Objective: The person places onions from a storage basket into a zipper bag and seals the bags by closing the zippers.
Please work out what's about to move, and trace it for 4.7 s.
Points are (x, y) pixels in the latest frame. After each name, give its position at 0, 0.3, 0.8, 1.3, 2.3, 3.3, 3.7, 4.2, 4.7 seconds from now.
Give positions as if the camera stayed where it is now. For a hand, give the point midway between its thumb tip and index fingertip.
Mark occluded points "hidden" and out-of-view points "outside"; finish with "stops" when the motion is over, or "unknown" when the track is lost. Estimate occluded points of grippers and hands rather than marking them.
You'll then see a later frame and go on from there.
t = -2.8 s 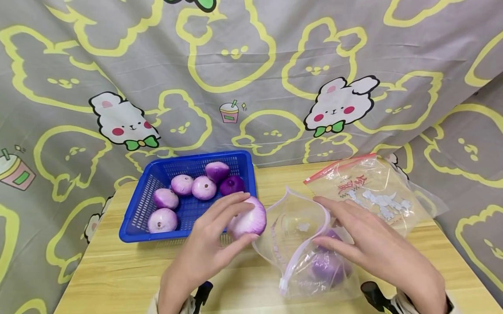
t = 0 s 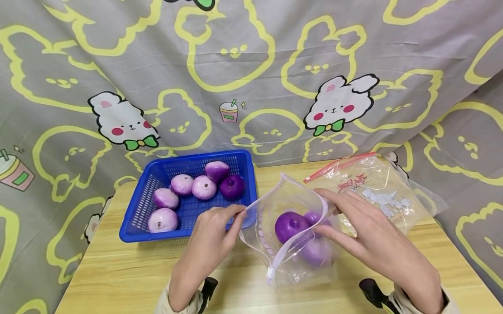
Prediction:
left hand: (246, 214) (253, 214) (252, 216) (236, 205) (180, 200) (160, 212) (164, 216) (165, 214) (165, 211)

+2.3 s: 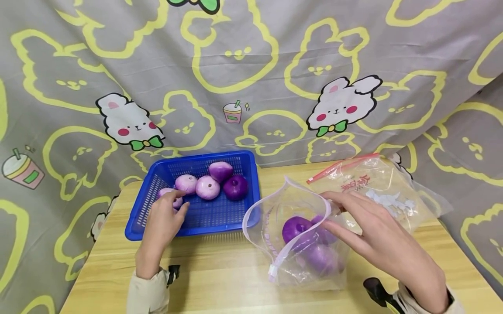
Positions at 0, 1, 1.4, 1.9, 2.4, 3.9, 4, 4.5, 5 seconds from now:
purple onion: hidden (170, 219) (171, 220) (171, 219) (173, 216) (189, 197) (189, 196) (196, 193) (210, 198)
left hand: (184, 200) (165, 211) (169, 215) (169, 213) (170, 211) (187, 197) (188, 197) (194, 196) (209, 201)

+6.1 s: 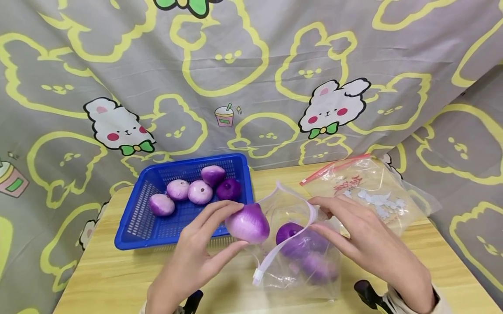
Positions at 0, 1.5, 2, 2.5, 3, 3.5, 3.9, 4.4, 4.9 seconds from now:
clear zipper bag with pale purple zipper: (296, 242) (280, 254) (267, 251) (269, 254) (286, 243) (291, 246) (294, 246) stops
purple onion: (291, 238) (279, 239) (254, 245) (263, 242) (286, 236) (284, 241) (288, 241) (294, 243) (294, 243)
purple onion: (248, 224) (276, 265) (286, 270) (292, 272) (304, 266) (312, 264) (314, 265) (319, 267) (319, 267)
left hand: (246, 227) (240, 239) (234, 226) (235, 221) (233, 214) (217, 194) (216, 183) (216, 178) (217, 170)
right hand: (312, 219) (311, 219) (300, 216) (310, 229) (322, 221) (330, 218) stops

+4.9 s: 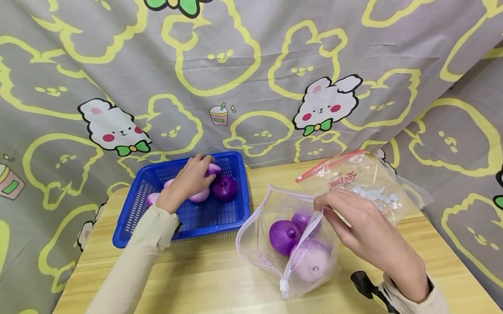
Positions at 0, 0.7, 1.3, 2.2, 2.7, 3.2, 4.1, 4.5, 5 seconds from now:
clear zipper bag with pale purple zipper: (288, 240) (290, 237) (290, 239) (292, 240) (290, 242) (289, 240) (292, 240) (287, 239) (282, 232)
purple onion: (284, 237) (284, 237) (284, 237) (284, 237) (284, 237) (284, 237) (284, 237) (283, 235) (275, 222)
purple onion: (310, 260) (310, 260) (310, 260) (310, 260) (310, 260) (310, 260) (310, 260) (303, 257) (298, 247)
purple onion: (211, 173) (210, 178) (208, 173) (210, 173) (212, 169) (219, 173) (248, 211) (261, 230) (257, 237)
left hand: (213, 168) (213, 176) (211, 170) (212, 170) (211, 167) (215, 175) (241, 216) (260, 232) (259, 240)

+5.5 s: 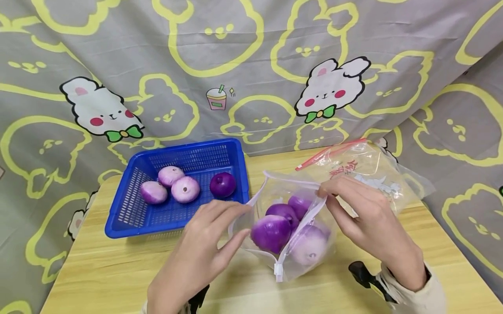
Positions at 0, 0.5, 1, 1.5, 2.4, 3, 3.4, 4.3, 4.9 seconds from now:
clear zipper bag with pale purple zipper: (286, 227) (284, 228) (285, 231) (291, 231) (294, 224) (299, 225) (300, 224) (305, 225) (304, 225)
purple onion: (281, 217) (277, 218) (260, 231) (265, 229) (278, 235) hidden hidden hidden hidden
purple onion: (307, 244) (308, 248) (303, 260) (309, 260) (320, 242) (325, 224) stops
purple onion: (271, 234) (271, 239) (268, 248) (277, 251) (291, 227) (298, 224) (307, 224) stops
left hand: (251, 221) (234, 237) (236, 231) (242, 232) (237, 223) (214, 194) (216, 187) (225, 182) (229, 187)
right hand: (324, 197) (322, 195) (324, 197) (332, 198) (339, 193) (337, 194) stops

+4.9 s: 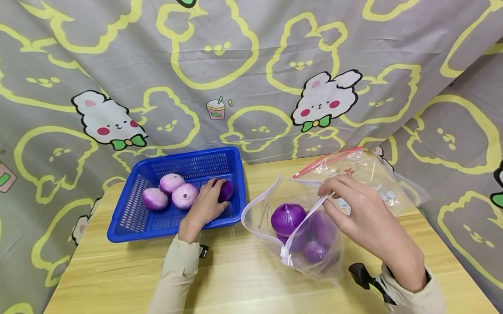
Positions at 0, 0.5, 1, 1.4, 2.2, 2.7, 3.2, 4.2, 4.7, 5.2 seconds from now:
clear zipper bag with pale purple zipper: (295, 229) (293, 228) (292, 228) (291, 228) (292, 228) (291, 228) (289, 228) (290, 232) (295, 245) (291, 248)
dark purple onion: (222, 190) (221, 193) (214, 197) (211, 195) (206, 190) (204, 189) (202, 186) (228, 196) (269, 229) (277, 239)
left hand: (227, 193) (226, 194) (218, 196) (215, 195) (211, 189) (209, 187) (209, 185) (237, 201) (277, 233) (287, 239)
right hand: (326, 201) (323, 200) (322, 201) (319, 202) (321, 201) (320, 201) (319, 202) (321, 206) (311, 215) (305, 217)

